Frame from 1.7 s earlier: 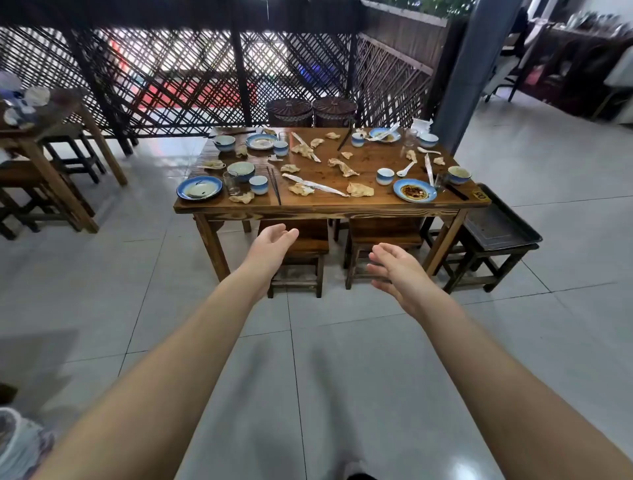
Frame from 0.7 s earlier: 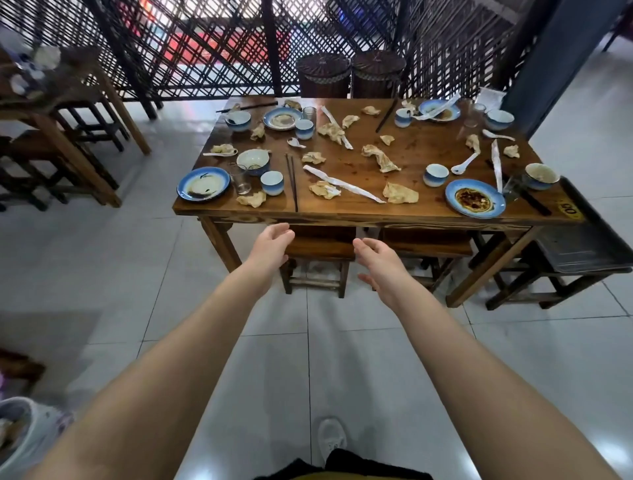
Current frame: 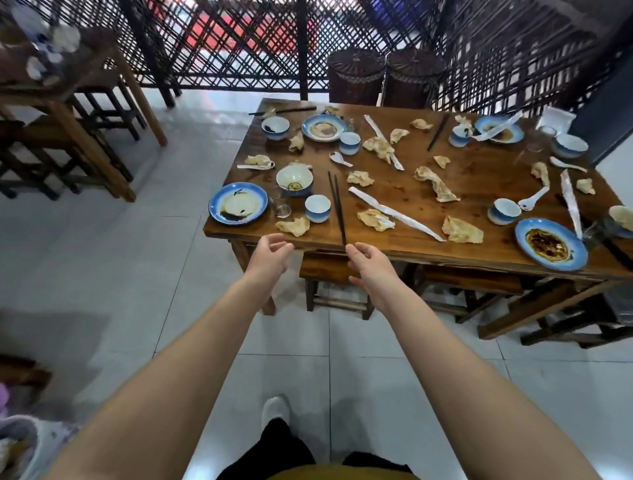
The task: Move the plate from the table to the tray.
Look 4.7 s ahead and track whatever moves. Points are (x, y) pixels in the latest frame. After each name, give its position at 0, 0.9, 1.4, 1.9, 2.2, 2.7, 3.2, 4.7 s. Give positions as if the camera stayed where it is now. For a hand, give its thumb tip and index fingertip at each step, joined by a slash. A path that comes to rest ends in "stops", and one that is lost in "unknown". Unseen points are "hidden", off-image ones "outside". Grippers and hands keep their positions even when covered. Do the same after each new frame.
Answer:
blue-rimmed plate with dark sauce streak: (238, 203) (238, 203) (240, 202) (243, 209) (245, 212) (235, 198) (242, 150) (321, 122)
left hand: (291, 241)/(282, 235) (220, 202)/(219, 203) (211, 184)/(209, 195) (220, 188)/(218, 197) (225, 192)/(223, 201) (218, 178)/(213, 181) (224, 131)/(219, 134) (306, 104)/(305, 108)
right hand: (346, 246)/(353, 244) (265, 205)/(273, 215) (261, 208)/(271, 220) (262, 204)/(271, 218) (262, 210)/(267, 219) (252, 200)/(259, 209) (259, 153)/(263, 157) (335, 127)/(341, 133)

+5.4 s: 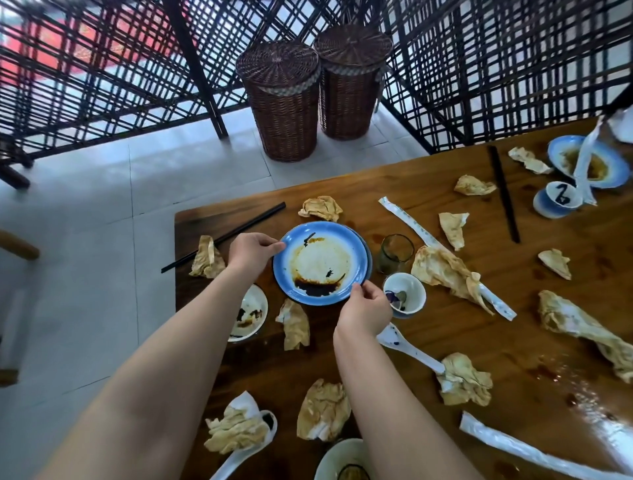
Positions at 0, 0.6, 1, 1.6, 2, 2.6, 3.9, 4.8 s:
blue-rimmed plate with dark sauce streak: (320, 262) (326, 261) (326, 262) (315, 261) (322, 276) (466, 391) hidden hidden
blue-rimmed plate with brown sauce ring: (370, 261) hidden hidden hidden hidden outside hidden outside
left hand: (284, 240)/(279, 241) (293, 238)/(287, 238) (293, 238)/(285, 235) (275, 238)/(269, 237) (266, 258)/(266, 260) (363, 362)/(344, 333) unknown
right hand: (358, 286)/(362, 280) (355, 285)/(368, 282) (357, 284)/(360, 288) (354, 284)/(357, 283) (381, 300)/(373, 295) (611, 449)/(581, 416) unknown

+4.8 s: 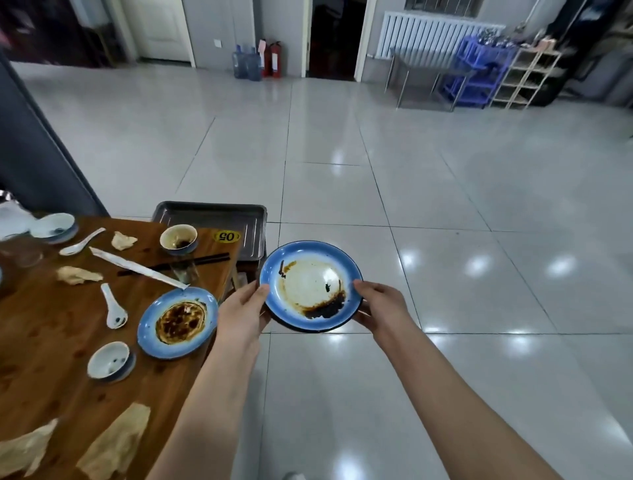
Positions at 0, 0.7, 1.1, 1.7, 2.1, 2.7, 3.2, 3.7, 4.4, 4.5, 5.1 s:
blue-rimmed plate with dark sauce streak: (311, 284) (336, 206) (333, 187) (282, 167) (247, 167) (209, 179) (204, 208) (204, 230) (203, 236) (203, 236) (202, 227)
blue-rimmed plate with brown sauce ring: (309, 331) (339, 236) hidden hidden hidden hidden hidden hidden hidden hidden hidden
left hand: (266, 287)/(264, 282) (309, 208)/(305, 208) (310, 188)/(304, 191) (262, 174)/(261, 176) (230, 174)/(226, 180) (202, 189)/(198, 197) (202, 221)/(199, 229) (201, 243)/(197, 251) (201, 250)/(197, 257) (201, 250)/(196, 256) (201, 238)/(198, 246)
right hand: (354, 284)/(350, 288) (364, 204)/(364, 206) (356, 185)/(357, 186) (300, 162)/(300, 161) (263, 160)/(263, 159) (218, 168)/(219, 174) (208, 195)/(208, 198) (209, 217)/(209, 220) (208, 223)/(208, 224) (207, 222)/(208, 224) (205, 215)/(207, 218)

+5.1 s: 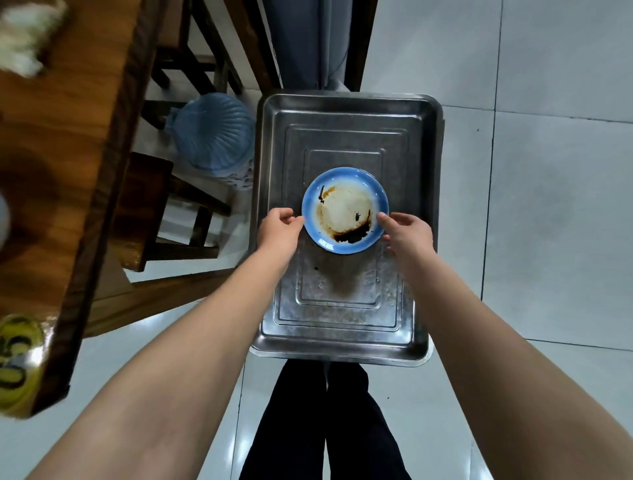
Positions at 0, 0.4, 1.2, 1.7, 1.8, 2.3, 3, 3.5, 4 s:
left hand: (300, 216)/(292, 210) (282, 229)/(282, 217) unknown
right hand: (377, 213)/(385, 216) (360, 219)/(362, 216) unknown

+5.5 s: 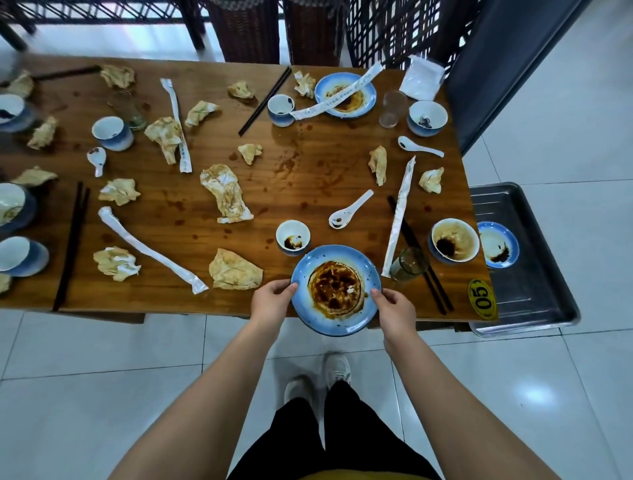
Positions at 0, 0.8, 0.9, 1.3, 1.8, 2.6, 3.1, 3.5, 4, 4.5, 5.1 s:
blue-rimmed plate covered in brown sauce: (335, 289) (310, 266) (314, 256) (339, 206) (377, 160) (361, 112) (375, 103) (388, 96) (389, 95) (377, 99) (383, 104)
white paper chopstick wrapper: (338, 96) (338, 96) (338, 96) (338, 96) (338, 96) (338, 96) (346, 84) (348, 93) (334, 104) (308, 94) (318, 95)
left hand: (295, 283)/(289, 281) (261, 260)/(258, 254) (265, 249)/(260, 244) (288, 199)/(284, 195) (331, 153)/(324, 151) (324, 105)/(320, 107) (322, 89)/(317, 96) (323, 107)/(318, 119) (321, 112)/(315, 120) (295, 106)/(292, 117) (321, 119)/(321, 135)
right hand: (373, 289)/(376, 290) (354, 269)/(357, 262) (358, 261)/(363, 254) (383, 211)/(389, 207) (419, 164)/(414, 161) (392, 117)/(391, 115) (404, 106)/(403, 104) (419, 97)/(417, 96) (420, 97)/(416, 96) (408, 98)/(403, 100) (413, 106)/(407, 106)

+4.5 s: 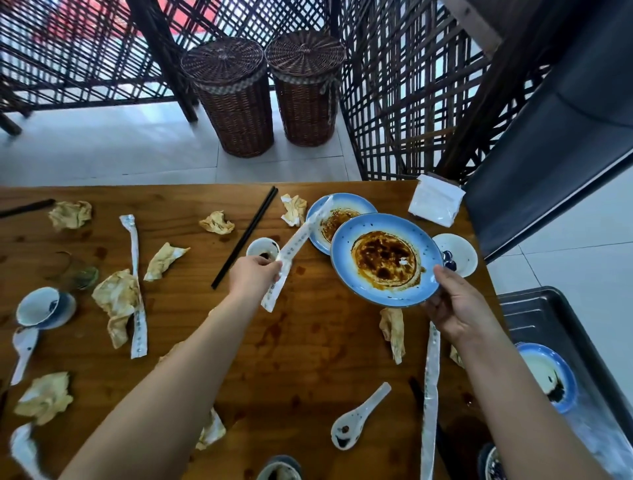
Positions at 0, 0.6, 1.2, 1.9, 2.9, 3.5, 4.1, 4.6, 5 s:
blue-rimmed plate covered in brown sauce: (386, 259) (393, 263) (397, 252) (398, 253) (370, 251) (365, 267) (364, 274) (358, 278) (361, 281)
blue-rimmed plate with light sauce smear: (337, 221) (337, 221) (337, 221) (339, 222) (304, 260) (299, 270) (299, 280) (306, 307) (329, 327)
white paper chopstick wrapper: (295, 247) (307, 256) (284, 217) stops
left hand: (279, 259)/(275, 271) (313, 271)/(314, 289) (322, 244)/(319, 254) (326, 241)/(321, 241) (275, 264)/(286, 266) (278, 273)/(289, 274) (292, 280)/(298, 280) (298, 269)/(308, 277) (307, 281)/(311, 286)
right hand: (428, 265)/(421, 263) (435, 271)/(427, 269) (439, 260)/(431, 257) (438, 261)/(431, 258) (415, 250)/(414, 253) (409, 263)/(408, 267) (408, 269)/(405, 270) (405, 280)/(404, 281) (412, 284)/(410, 278)

